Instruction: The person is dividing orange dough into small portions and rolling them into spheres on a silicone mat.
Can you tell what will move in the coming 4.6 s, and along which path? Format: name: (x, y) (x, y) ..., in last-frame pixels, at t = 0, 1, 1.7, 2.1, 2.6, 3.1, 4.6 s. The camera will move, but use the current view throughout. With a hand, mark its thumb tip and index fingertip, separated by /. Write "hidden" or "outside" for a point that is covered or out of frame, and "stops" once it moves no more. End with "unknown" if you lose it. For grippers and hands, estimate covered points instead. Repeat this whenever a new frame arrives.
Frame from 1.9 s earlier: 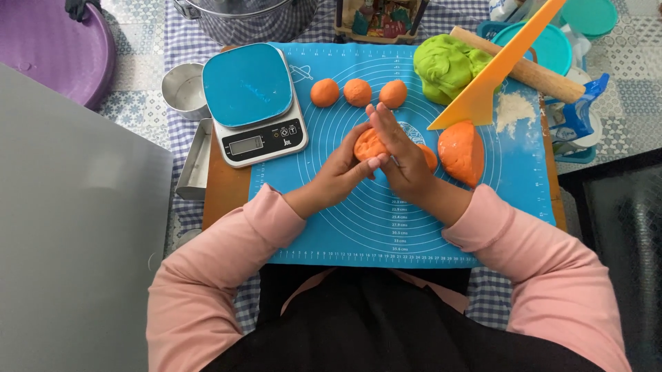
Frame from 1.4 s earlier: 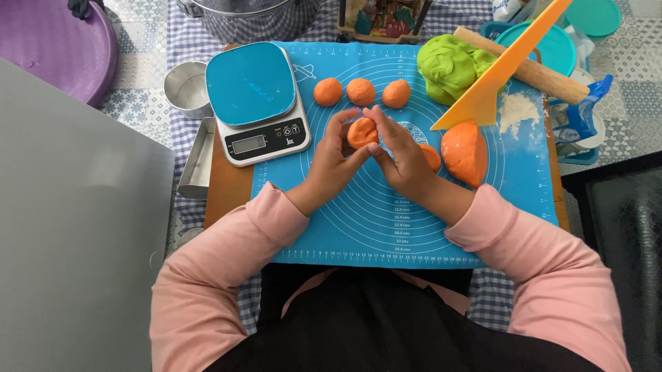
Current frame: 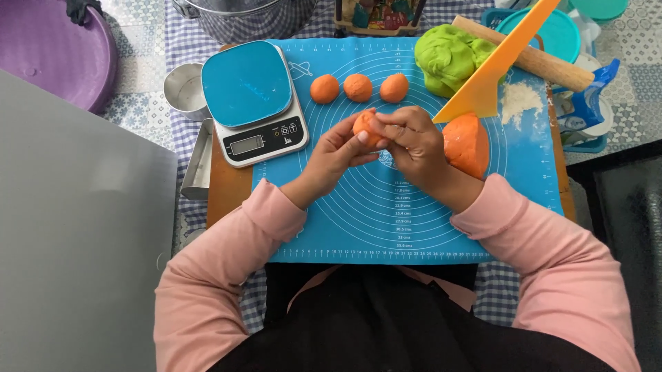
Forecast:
orange dough ball: (369, 128) (371, 150) (372, 139) (366, 140) (370, 147) stops
left hand: (366, 134)/(371, 109) (383, 162)/(383, 117) (367, 149)/(371, 110) (369, 141)/(376, 114) (387, 165)/(378, 117) (369, 146)/(371, 123) (378, 159)/(381, 122)
right hand: (376, 139)/(373, 121) (372, 157)/(374, 142) (372, 152)/(376, 130) (369, 159)/(375, 119) (372, 143)/(375, 145) (373, 154)/(371, 128) (373, 168)/(364, 124)

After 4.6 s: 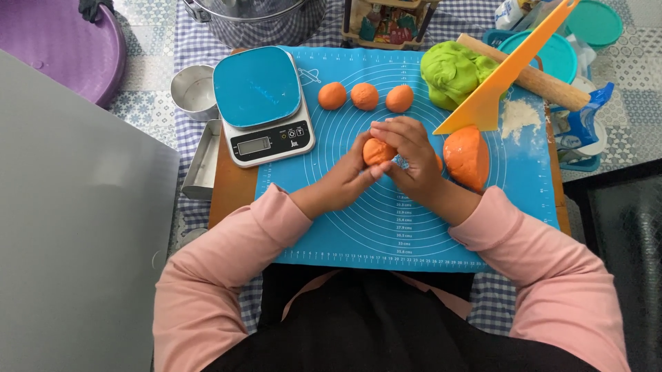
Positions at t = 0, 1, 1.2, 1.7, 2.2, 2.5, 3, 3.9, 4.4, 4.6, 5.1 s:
orange dough ball: (378, 152) (381, 139) (382, 143) (369, 145) (383, 156) (378, 151) (374, 155) (377, 148) (363, 157) (369, 164) (384, 152)
left hand: (384, 165)/(387, 130) (387, 164)/(377, 115) (385, 162)/(379, 119) (357, 132)/(375, 126) (384, 163)/(393, 140) (379, 157)/(390, 139) (370, 148)/(389, 143) (378, 154)/(390, 141) (351, 129)/(367, 118) (359, 136)/(377, 129) (383, 159)/(388, 136)
right hand: (378, 172)/(371, 130) (389, 150)/(388, 123) (393, 138)/(390, 135) (375, 156)/(372, 129) (394, 144)/(385, 143) (383, 161)/(381, 141) (375, 170)/(381, 141) (386, 145)/(383, 136) (367, 169)/(363, 140) (371, 163)/(367, 147) (404, 139)/(387, 141)

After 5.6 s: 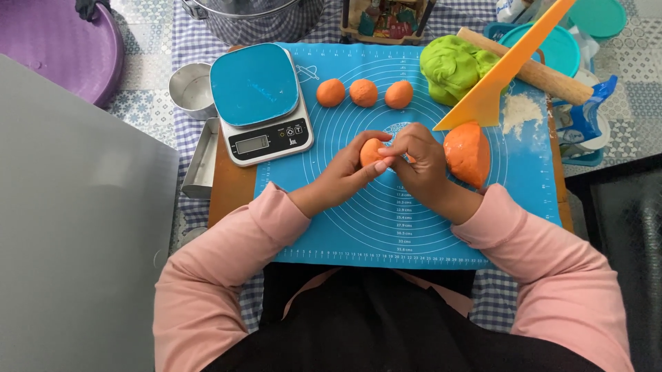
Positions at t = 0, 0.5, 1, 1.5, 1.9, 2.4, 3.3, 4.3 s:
orange dough ball: (373, 153) (373, 168) (380, 152) (377, 152) (370, 146) (373, 158) (371, 155) (376, 149)
left hand: (385, 162)/(392, 134) (367, 160)/(386, 128) (383, 159)/(392, 138) (376, 153)/(393, 143) (358, 138)/(383, 148) (367, 146)/(390, 164) (367, 146)/(379, 156) (366, 140)/(383, 133)
right hand: (380, 155)/(379, 151) (372, 181)/(366, 157) (403, 167)/(375, 134) (382, 165)/(375, 145) (385, 164)/(372, 128) (380, 166)/(372, 155) (375, 161)/(372, 157) (394, 146)/(378, 130)

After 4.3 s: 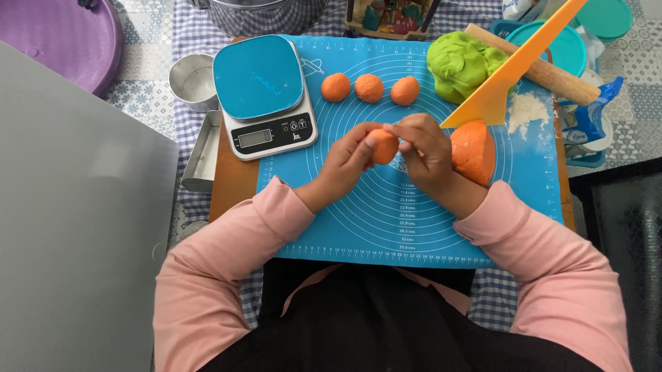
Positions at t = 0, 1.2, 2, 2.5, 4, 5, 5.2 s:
orange dough ball: (382, 146) (385, 159) (383, 151) (378, 154) (381, 170) (377, 166) (382, 168)
left hand: (372, 136)/(389, 129) (384, 153)/(401, 149) (389, 158)/(401, 136) (389, 163)/(394, 147) (385, 155)/(397, 161) (397, 176)/(392, 171) (397, 176)/(399, 174)
right hand: (400, 143)/(385, 126) (390, 158)/(379, 145) (388, 157)/(379, 147) (384, 161)/(373, 154) (389, 158)/(365, 140) (376, 165)/(372, 152) (393, 150)/(373, 146)

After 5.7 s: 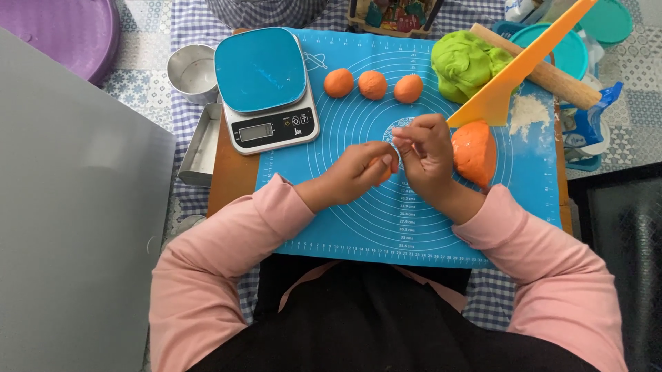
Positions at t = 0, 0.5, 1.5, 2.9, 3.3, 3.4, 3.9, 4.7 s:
orange dough ball: (384, 166) (376, 160) (372, 150) (374, 159) (369, 156) (364, 150) (411, 113) (333, 54)
left hand: (388, 156)/(396, 170) (399, 163)/(396, 162) (367, 135)/(386, 134) (389, 151)/(402, 155) (368, 139)/(387, 114) (347, 118)/(385, 115) (327, 100)/(335, 76) (272, 70)/(278, 51)
right hand: (396, 136)/(390, 130) (390, 137)/(385, 138) (387, 143)/(382, 144) (375, 182)/(378, 139) (359, 183)/(357, 167) (358, 180)/(352, 173) (421, 96)/(408, 98) (323, 62)/(328, 46)

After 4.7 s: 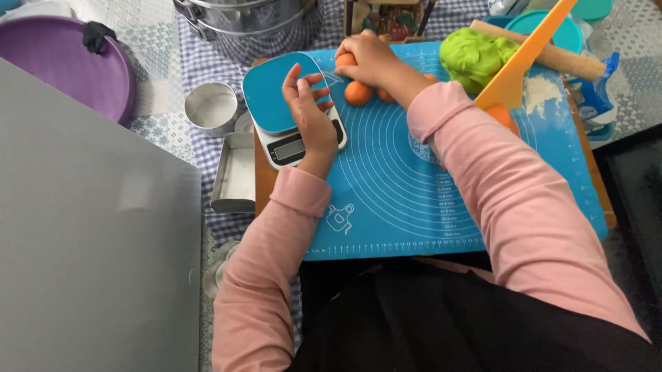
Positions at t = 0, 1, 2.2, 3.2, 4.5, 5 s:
oblong orange dough piece: hidden (453, 139) (397, 120) (397, 121) (418, 137) (414, 135)
yellow-orange plastic dough scraper: (519, 64) (519, 64) (519, 64) (519, 64) (501, 55) (477, 109)
left hand: (299, 84)/(299, 67) (368, 103)/(377, 87) (412, 124)/(393, 106) (391, 124)/(395, 132) (416, 149)/(410, 135) (409, 155)/(406, 130)
right hand: (335, 74)/(337, 59) (454, 146)/(444, 123) (403, 119)/(397, 108) (389, 134)/(383, 111) (477, 65)/(484, 57) (483, 105)/(459, 101)

